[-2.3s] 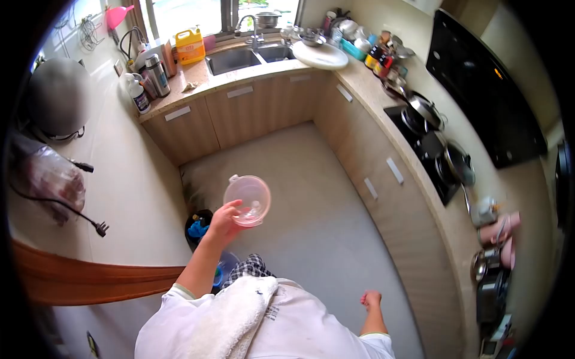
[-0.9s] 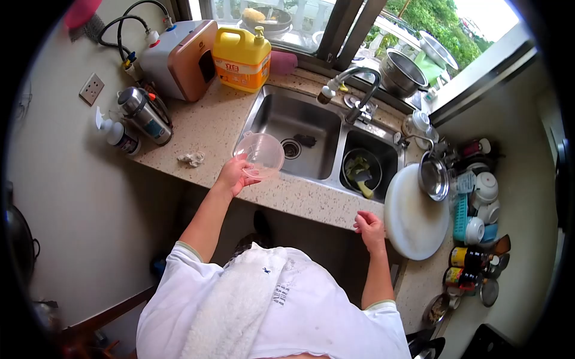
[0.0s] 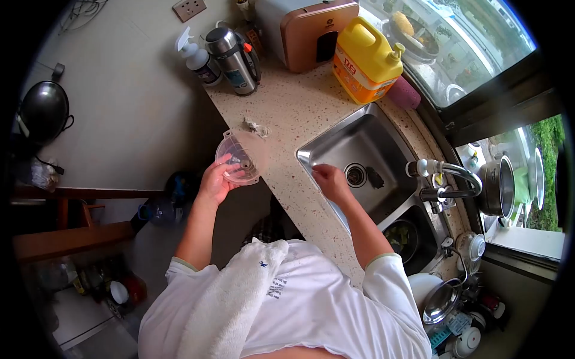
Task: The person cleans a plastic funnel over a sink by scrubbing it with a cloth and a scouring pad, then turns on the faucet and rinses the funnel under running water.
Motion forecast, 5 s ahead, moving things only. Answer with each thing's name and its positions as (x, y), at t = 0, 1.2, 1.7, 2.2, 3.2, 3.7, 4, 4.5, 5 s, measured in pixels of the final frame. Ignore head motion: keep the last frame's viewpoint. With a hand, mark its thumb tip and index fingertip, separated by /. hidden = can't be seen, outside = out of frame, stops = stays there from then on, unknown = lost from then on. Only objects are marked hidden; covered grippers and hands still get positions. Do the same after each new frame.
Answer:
translucent plastic funnel: (243, 157) (333, 147) (345, 156) (357, 141) (347, 154) (348, 151) (346, 163) (331, 173) (334, 180)
small crumpled white cloth: (255, 127) hidden hidden hidden hidden hidden hidden (342, 152) (352, 140)
left hand: (229, 165)/(230, 155) (317, 139)/(321, 129) (333, 143)/(337, 136) (345, 155)/(337, 124) (335, 135)/(344, 144) (337, 138)/(343, 135) (338, 149)/(342, 145) (334, 144)/(340, 160) (341, 161)/(345, 154)
right hand: (314, 174)/(315, 171) (308, 163)/(304, 159) (315, 175)/(314, 169) (332, 157)/(334, 148) (322, 157)/(322, 149) (325, 155)/(328, 152) (317, 160)/(315, 154) (343, 174)/(343, 166) (352, 161)/(353, 145)

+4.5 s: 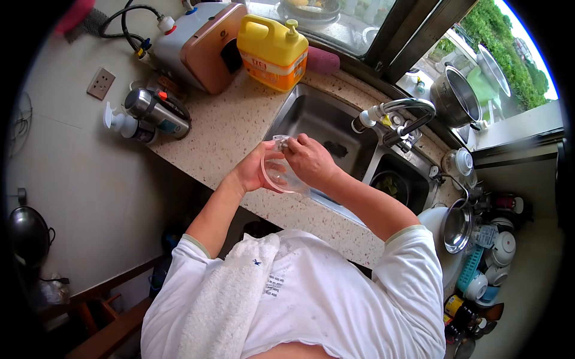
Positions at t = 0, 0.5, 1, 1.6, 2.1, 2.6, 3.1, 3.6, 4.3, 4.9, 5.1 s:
translucent plastic funnel: (282, 169) (287, 173) (284, 166) (296, 161) (295, 151) (283, 170) (285, 156) (288, 147) (277, 138) (295, 139) (306, 149)
small crumpled white cloth: (282, 144) (283, 130) (283, 129) (280, 187) (286, 164) (281, 136) (304, 135) (319, 142) (302, 152) (285, 159) (283, 148)
left hand: (270, 142)/(285, 153) (281, 154)/(287, 145) (261, 140)/(287, 144) (269, 145)/(295, 152) (276, 140)/(285, 135) (279, 151)/(291, 146) (272, 157)/(280, 146) (278, 152)/(272, 132) (262, 140)/(262, 131) (266, 133)/(279, 130) (273, 137)/(294, 142)
right hand: (293, 163)/(290, 156) (292, 149)/(285, 134) (279, 147)/(281, 132) (286, 194)/(279, 188) (298, 175)/(295, 171) (289, 154)/(280, 140) (305, 146)/(302, 137) (318, 141)/(318, 138) (301, 167)/(302, 157) (288, 175)/(287, 166) (285, 159)/(285, 149)

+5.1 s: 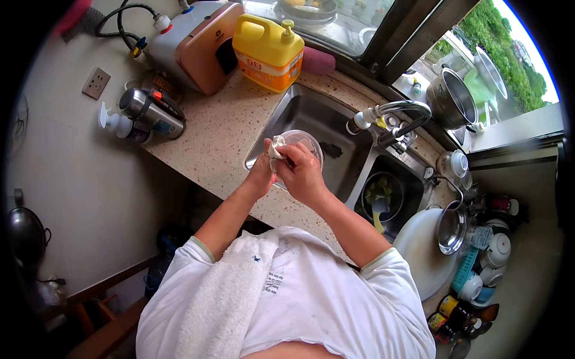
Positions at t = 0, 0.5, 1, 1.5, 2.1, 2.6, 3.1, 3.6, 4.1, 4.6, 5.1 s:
translucent plastic funnel: (300, 151) (289, 153) (294, 162) (293, 148) (285, 154) (292, 165) (294, 155) (291, 161) (299, 166) (296, 157) (296, 152)
small crumpled white cloth: (277, 150) (290, 139) (281, 141) (273, 143) (269, 155) (267, 150) (264, 144) (262, 138) (274, 133) (269, 136) (275, 122)
left hand: (266, 139)/(288, 144) (275, 152)/(286, 140) (279, 160)/(286, 144) (272, 147)/(281, 134) (265, 146)/(276, 141) (278, 158)/(286, 150) (280, 155)/(283, 141) (292, 181)/(277, 140) (300, 193)/(289, 148) (301, 177)/(288, 138) (297, 177)/(287, 133)
right hand: (279, 161)/(278, 151) (292, 152)/(291, 144) (285, 172)/(283, 166) (276, 158)/(276, 144) (273, 171)/(275, 159) (272, 177)/(273, 170) (273, 155)/(274, 150) (277, 163)/(273, 153) (283, 161)/(281, 153) (281, 157)/(277, 146) (287, 154)/(283, 143)

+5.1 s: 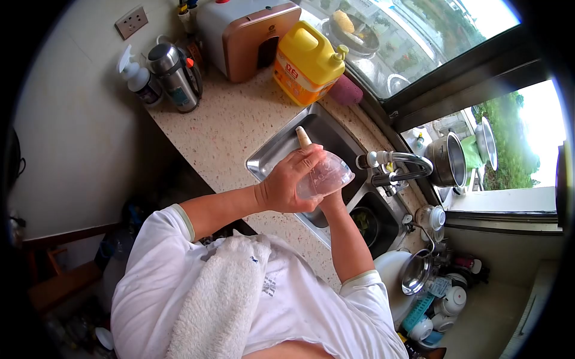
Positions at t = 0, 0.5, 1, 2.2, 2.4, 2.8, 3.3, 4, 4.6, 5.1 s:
translucent plastic funnel: (324, 174) (293, 153) (295, 179) (301, 166) (303, 177) (287, 161) (290, 160) (300, 159) (303, 167) (305, 174)
small crumpled white cloth: (303, 136) (339, 173) (318, 164) (329, 154) (327, 159) (312, 167) (332, 164) (315, 182) (347, 186) (346, 194)
left hand: (317, 195)/(323, 154) (272, 136)/(289, 134) (289, 183)/(302, 180) (299, 180)/(307, 179) (294, 182)/(303, 185) (279, 174)/(285, 173) (282, 169)/(289, 165) (285, 165)/(292, 159) (294, 176)/(299, 173) (296, 181)/(300, 179)
right hand: (304, 170)/(303, 159) (339, 186)/(339, 176) (321, 178)/(316, 166) (326, 166)/(333, 143) (330, 174)/(324, 153) (317, 179)/(314, 165) (334, 173)/(322, 161) (318, 198)/(323, 172) (351, 179)/(344, 171) (355, 182)/(343, 184)

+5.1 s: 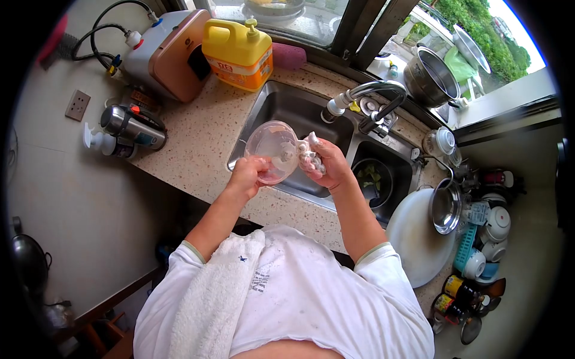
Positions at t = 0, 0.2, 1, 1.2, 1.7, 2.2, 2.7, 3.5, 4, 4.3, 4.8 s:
translucent plastic funnel: (272, 153) (269, 147) (269, 146) (270, 137) (280, 145) (273, 178) (279, 170) (266, 170) (271, 164) (294, 161) (279, 146)
small crumpled white cloth: (310, 154) (310, 152) (292, 149) (297, 144) (296, 124) (297, 182) (299, 151) (281, 146) (301, 129) (291, 127) (310, 130)
left hand: (265, 163)/(270, 160) (261, 157)/(264, 150) (265, 159)/(269, 155) (267, 156)/(275, 154) (274, 156)/(284, 159) (278, 155)/(276, 158) (284, 145)/(279, 148) (282, 139)/(292, 142) (278, 152)/(288, 150) (272, 140)/(282, 151) (251, 122)/(265, 126)
right hand: (313, 138)/(302, 146) (312, 145)/(304, 150) (291, 159)/(288, 149) (300, 149)/(303, 137) (301, 129)/(298, 118) (291, 172)/(289, 180) (299, 153)/(295, 159) (278, 156)/(272, 138) (303, 131)/(288, 136) (294, 132)/(296, 135) (303, 134)/(299, 120)

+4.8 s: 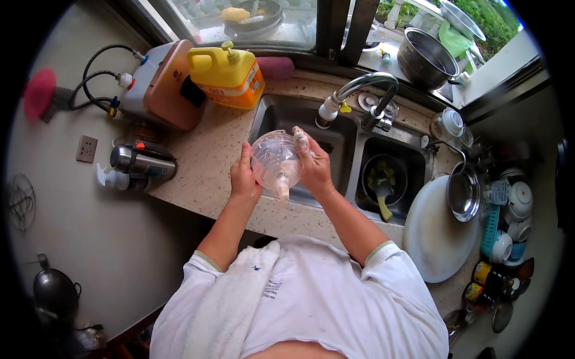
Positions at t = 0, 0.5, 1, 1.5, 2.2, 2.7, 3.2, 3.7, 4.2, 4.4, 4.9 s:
translucent plastic funnel: (276, 162) (274, 171) (271, 170) (279, 186) (282, 157) (283, 157) (283, 172) (283, 144) (279, 158) (268, 155) (271, 167)
small crumpled white cloth: (301, 142) (295, 162) (297, 155) (293, 163) (310, 146) (293, 150) (288, 131) (269, 173) (274, 185) (305, 168) (289, 150)
left hand: (244, 143)/(259, 145) (247, 147)/(261, 153) (238, 149)/(254, 152) (263, 155)/(270, 170) (250, 151)/(274, 147) (252, 154)/(272, 149) (253, 160)/(266, 166) (250, 149)/(272, 147) (248, 150)/(256, 155) (238, 147)/(246, 150) (245, 153)/(254, 159)
right hand: (294, 148)/(289, 133) (289, 172)/(285, 155) (298, 157)/(291, 150) (299, 171)/(290, 161) (308, 153)/(305, 144) (289, 165)/(292, 143) (291, 140)/(286, 127) (279, 178)/(268, 167) (299, 188)/(284, 183) (319, 173)/(309, 164) (298, 163)/(291, 139)

